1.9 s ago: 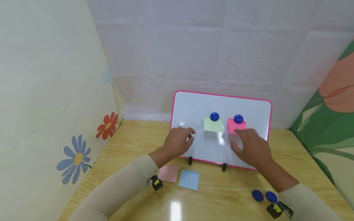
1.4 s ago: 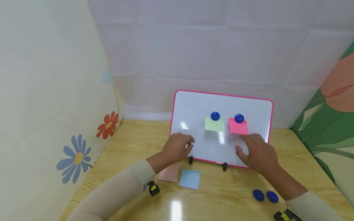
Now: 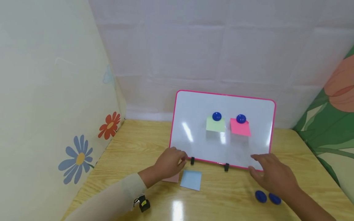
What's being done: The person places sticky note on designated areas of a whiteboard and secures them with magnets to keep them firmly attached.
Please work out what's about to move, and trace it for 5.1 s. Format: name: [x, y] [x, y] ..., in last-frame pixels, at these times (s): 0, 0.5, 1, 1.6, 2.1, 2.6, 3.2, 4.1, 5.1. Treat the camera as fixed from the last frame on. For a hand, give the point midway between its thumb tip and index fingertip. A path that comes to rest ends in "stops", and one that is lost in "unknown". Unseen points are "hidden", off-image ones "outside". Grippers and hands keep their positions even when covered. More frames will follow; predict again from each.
left hand: [181, 161] [179, 164] [180, 167] [179, 170] [179, 170] [178, 169] [178, 168] [175, 166] [159, 169]
right hand: [244, 163] [247, 169] [248, 175] [247, 187] [249, 193] [250, 197] stops

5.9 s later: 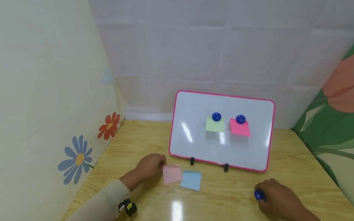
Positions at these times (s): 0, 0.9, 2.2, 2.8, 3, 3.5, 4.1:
light pink sticky note: [172, 174] [175, 164] [180, 150] [182, 146] [183, 145] [184, 140] [184, 136]
round blue magnet: [259, 195] [253, 179] [245, 159] [238, 151] [237, 149] [232, 143] [228, 138]
left hand: [158, 166] [164, 155] [167, 141] [170, 137] [171, 136] [172, 131] [172, 128]
right hand: [252, 197] [246, 181] [238, 161] [231, 153] [230, 151] [225, 144] [221, 140]

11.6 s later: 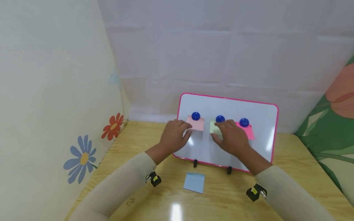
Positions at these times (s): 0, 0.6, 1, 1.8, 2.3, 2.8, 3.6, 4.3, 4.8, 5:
left hand: [186, 129] [185, 144] [184, 153] [181, 163] [180, 166] [181, 171] stops
right hand: [207, 130] [219, 143] [227, 150] [242, 162] [252, 171] [259, 178] [268, 189] [267, 203] [269, 206] [269, 206]

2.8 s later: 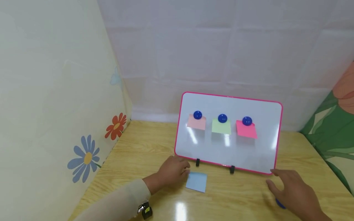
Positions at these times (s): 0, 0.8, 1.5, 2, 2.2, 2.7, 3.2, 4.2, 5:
light blue sticky note: [196, 182] [196, 182] [196, 182] [196, 182] [196, 182] [196, 182] [198, 178] [206, 168] [211, 161]
round blue magnet: [280, 203] [280, 203] [280, 203] [282, 201] [282, 201] [282, 202] [279, 198] [264, 174] [253, 163]
left hand: [183, 170] [183, 172] [183, 172] [183, 172] [183, 172] [184, 171] [187, 166] [194, 157] [198, 152]
right hand: [263, 177] [272, 189] [271, 203] [273, 205] [273, 205] [274, 205] [270, 201] [256, 176] [246, 164]

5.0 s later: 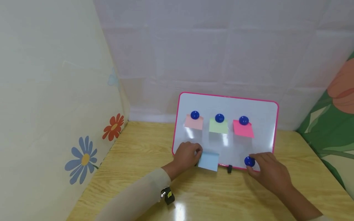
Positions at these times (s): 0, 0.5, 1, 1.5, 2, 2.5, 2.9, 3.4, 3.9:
light blue sticky note: [209, 161] [211, 158] [213, 156] [214, 154] stops
round blue magnet: [249, 161] [243, 156] [237, 152] [231, 150] [223, 148] [217, 145] stops
left hand: [195, 152] [198, 149] [200, 147] [201, 144] stops
right hand: [243, 163] [237, 158] [231, 154] [225, 152] [217, 149] [211, 145] stops

